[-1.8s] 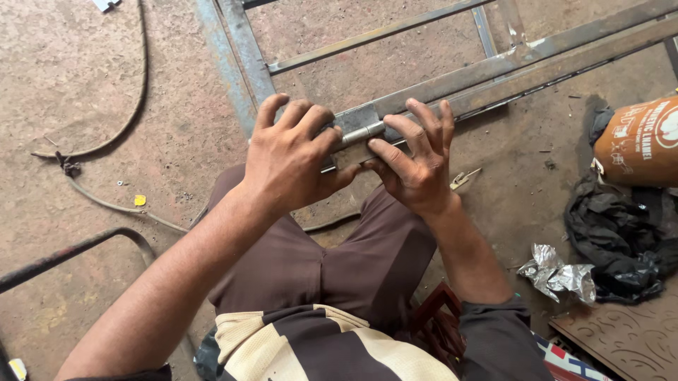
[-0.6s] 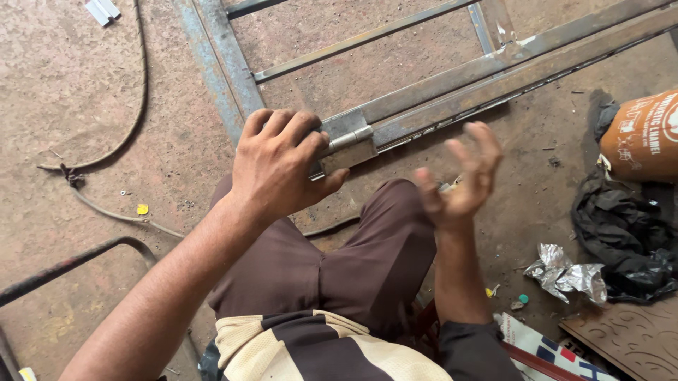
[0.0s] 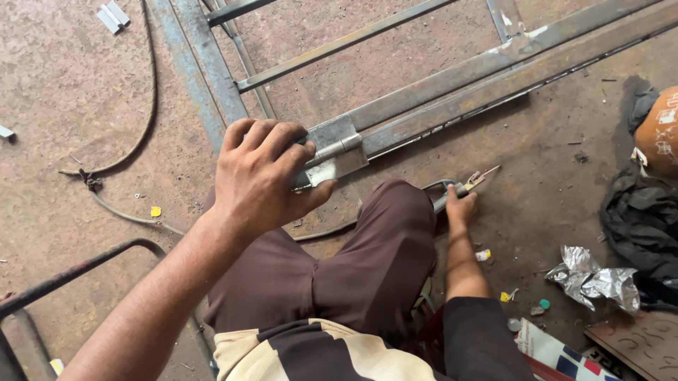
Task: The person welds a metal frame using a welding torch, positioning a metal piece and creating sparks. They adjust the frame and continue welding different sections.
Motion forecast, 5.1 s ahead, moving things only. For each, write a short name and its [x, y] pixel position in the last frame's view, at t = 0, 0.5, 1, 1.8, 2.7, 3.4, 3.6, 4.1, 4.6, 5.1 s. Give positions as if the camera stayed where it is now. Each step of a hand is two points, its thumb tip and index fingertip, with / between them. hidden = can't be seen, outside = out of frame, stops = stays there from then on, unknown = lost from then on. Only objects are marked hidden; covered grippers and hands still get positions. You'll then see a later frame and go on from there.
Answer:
welding electrode holder with cable: [458, 192] [461, 195] [632, 228] [619, 291] [537, 256] [497, 229] [494, 226] [477, 221] [473, 231] [496, 227]
steel butt hinge: [333, 150] [332, 150] [332, 148] [330, 136] [332, 140] stops
left hand: [330, 182]/[306, 151] [329, 183]/[306, 152] [331, 184]/[306, 151] [323, 177]/[306, 138] [323, 180]/[307, 141] [322, 178]/[306, 143] [322, 178]/[307, 143] [326, 178]/[307, 142] [322, 177]/[306, 144] [327, 168]/[306, 143]
right hand: [447, 176]/[470, 186] [456, 185]/[485, 199] [654, 230]/outside [565, 347]/[587, 264] [493, 318]/[519, 240] [472, 307]/[496, 230] [471, 304]/[496, 228] [457, 301]/[483, 225] [457, 302]/[483, 230] [458, 293]/[483, 218]

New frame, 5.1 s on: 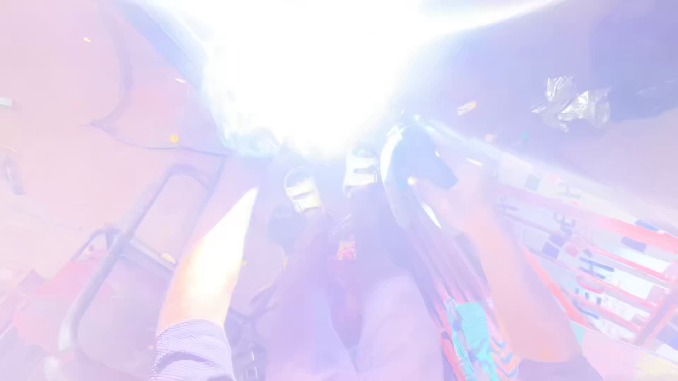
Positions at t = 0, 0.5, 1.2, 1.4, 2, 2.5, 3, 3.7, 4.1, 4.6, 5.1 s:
welding electrode holder with cable: [415, 153] [410, 151] [409, 152] [410, 151] [421, 150] [424, 152] [440, 162] [454, 173] [450, 174] [450, 168] [430, 160]
left hand: [307, 104]/[284, 91] [306, 109]/[287, 87] [301, 111]/[284, 92] [292, 115]/[282, 98] [307, 109]/[287, 89] [308, 104]/[288, 90] [304, 110]/[286, 87] [298, 119]/[208, 91] [318, 120]/[264, 73] [307, 114]/[268, 72] [305, 114]/[271, 78]
right hand: [412, 180]/[426, 127] [415, 183]/[426, 130] [413, 185]/[422, 130] [412, 181]/[424, 133] [418, 175]/[429, 120] [429, 171]/[439, 112] [443, 193]/[454, 144] [455, 203]/[459, 153] [449, 201]/[454, 153] [453, 198]/[457, 149] [436, 190]/[445, 141]

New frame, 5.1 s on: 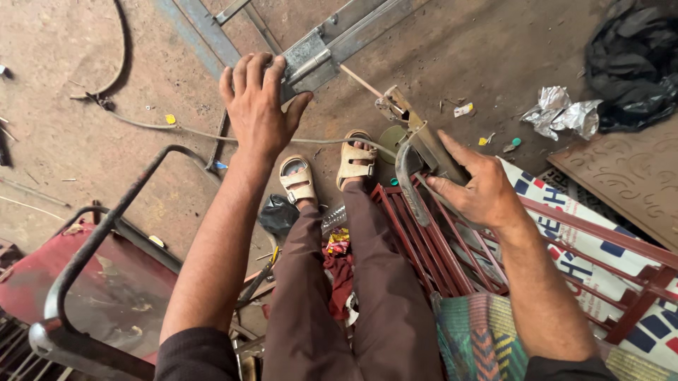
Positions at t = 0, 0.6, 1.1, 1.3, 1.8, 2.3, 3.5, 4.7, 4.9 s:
welding electrode holder with cable: [428, 149] [431, 152] [432, 152] [433, 151] [440, 152] [426, 149] [442, 159] [365, 205] [346, 201]
left hand: [308, 97]/[279, 56] [311, 92]/[281, 70] [309, 93]/[286, 76] [310, 94]/[282, 73] [304, 102]/[285, 63] [302, 99]/[282, 59] [305, 98]/[282, 59] [305, 104]/[240, 59] [271, 120]/[214, 91]
right hand: [431, 179]/[443, 131] [434, 180]/[444, 130] [435, 179]/[442, 128] [430, 177]/[436, 123] [442, 182]/[451, 135] [427, 182]/[442, 134] [429, 185]/[446, 135] [354, 223]/[376, 201] [339, 218]/[358, 195]

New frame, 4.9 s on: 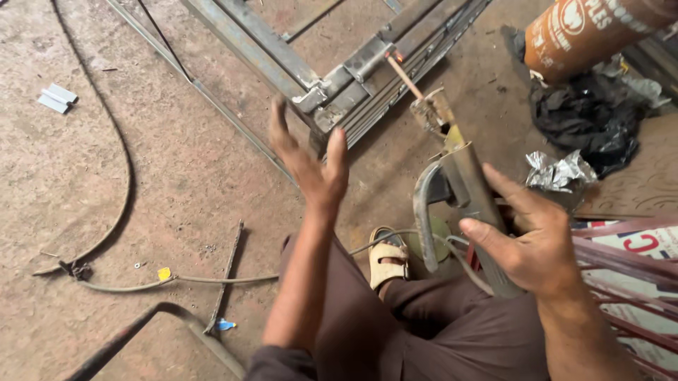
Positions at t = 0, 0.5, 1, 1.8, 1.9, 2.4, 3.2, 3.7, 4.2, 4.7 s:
welding electrode holder with cable: [468, 188] [425, 185] [413, 181] [408, 180] [408, 180] [415, 187] [438, 206] [435, 202] [433, 200] [449, 197]
left hand: [338, 129]/[273, 102] [321, 161]/[308, 145] [321, 161]/[307, 146] [318, 163]/[307, 147] [319, 164]/[308, 147] [320, 163]/[309, 148] [319, 161]/[306, 147] [320, 164]/[308, 150] [326, 166]/[307, 150] [324, 158]/[313, 154]
right hand: [468, 223]/[483, 168] [427, 214]/[438, 164] [414, 208]/[427, 160] [413, 208]/[429, 158] [412, 207]/[426, 158] [420, 207]/[434, 157] [441, 236]/[456, 189] [439, 232]/[452, 185] [438, 231]/[454, 182] [451, 228]/[463, 187]

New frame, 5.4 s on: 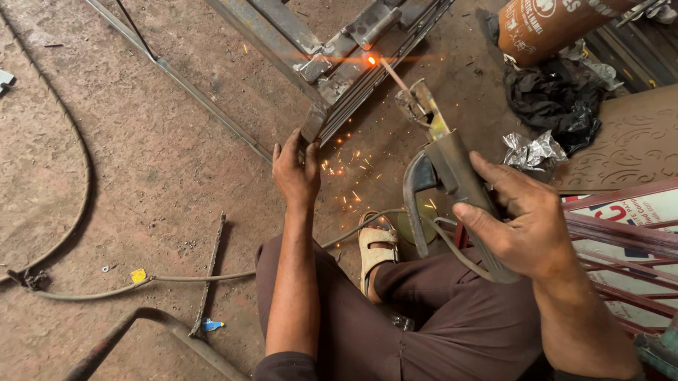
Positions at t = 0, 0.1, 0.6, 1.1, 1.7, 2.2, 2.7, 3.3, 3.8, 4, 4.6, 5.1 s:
welding electrode holder with cable: [453, 176] [450, 175] [445, 174] [446, 173] [506, 132] [508, 134] [511, 122] [532, 108] [486, 86] [476, 122] outside hidden
left hand: [313, 144]/[300, 128] [314, 143]/[299, 128] [318, 141]/[307, 132] [319, 141]/[307, 130] [312, 142]/[298, 129] [314, 141]/[298, 130] [309, 141]/[297, 130] [305, 148]/[290, 137] [295, 160]/[295, 154] [298, 166]/[291, 167] [376, 323]/[333, 302] unknown
right hand: [461, 208]/[476, 158] [457, 207]/[470, 157] [457, 208]/[468, 156] [453, 205]/[466, 154] [500, 160]/[518, 111] [500, 161]/[517, 113] [508, 141]/[522, 101] [508, 127]/[513, 113] [461, 103]/[498, 88] [449, 141]/[490, 124] outside/[672, 123] unknown

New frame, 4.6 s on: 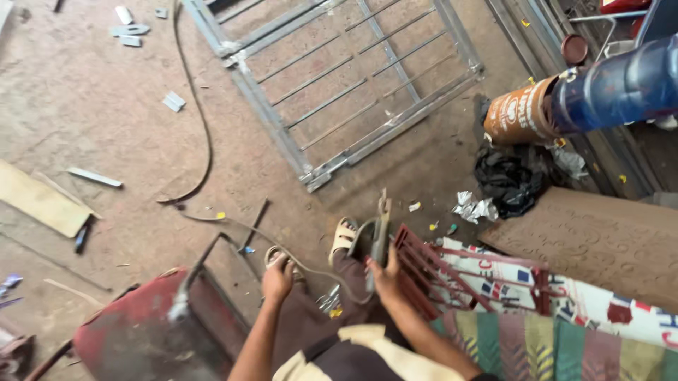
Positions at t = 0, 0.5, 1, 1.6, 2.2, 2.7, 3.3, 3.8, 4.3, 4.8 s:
welding electrode holder with cable: [380, 238] [304, 228] [243, 224] [169, 61] [162, 41] [191, 77] [180, 127] [142, 36] [237, 2] [214, 64]
steel butt hinge: [174, 102] [174, 102] [174, 102] [174, 102] [174, 102] [158, 84] [177, 183] [163, 121] [209, 68] [211, 141]
left hand: [292, 257]/[287, 250] [238, 262]/[241, 252] [237, 265]/[241, 246] [185, 143]/[183, 133] [127, 97]/[117, 98] [147, 80]/[118, 59] [153, 143]/[144, 148] [91, 77]/[101, 41] [164, 38]/outside [167, 124]/[176, 116]
right hand: [369, 259]/[386, 235] [295, 256]/[305, 230] [239, 251]/[244, 220] [167, 89]/[169, 60] [162, 64]/[170, 35] [181, 95]/[198, 77] [170, 141]/[192, 122] [126, 53]/[135, 56] [203, 28]/[214, 17] [193, 94]/[200, 82]

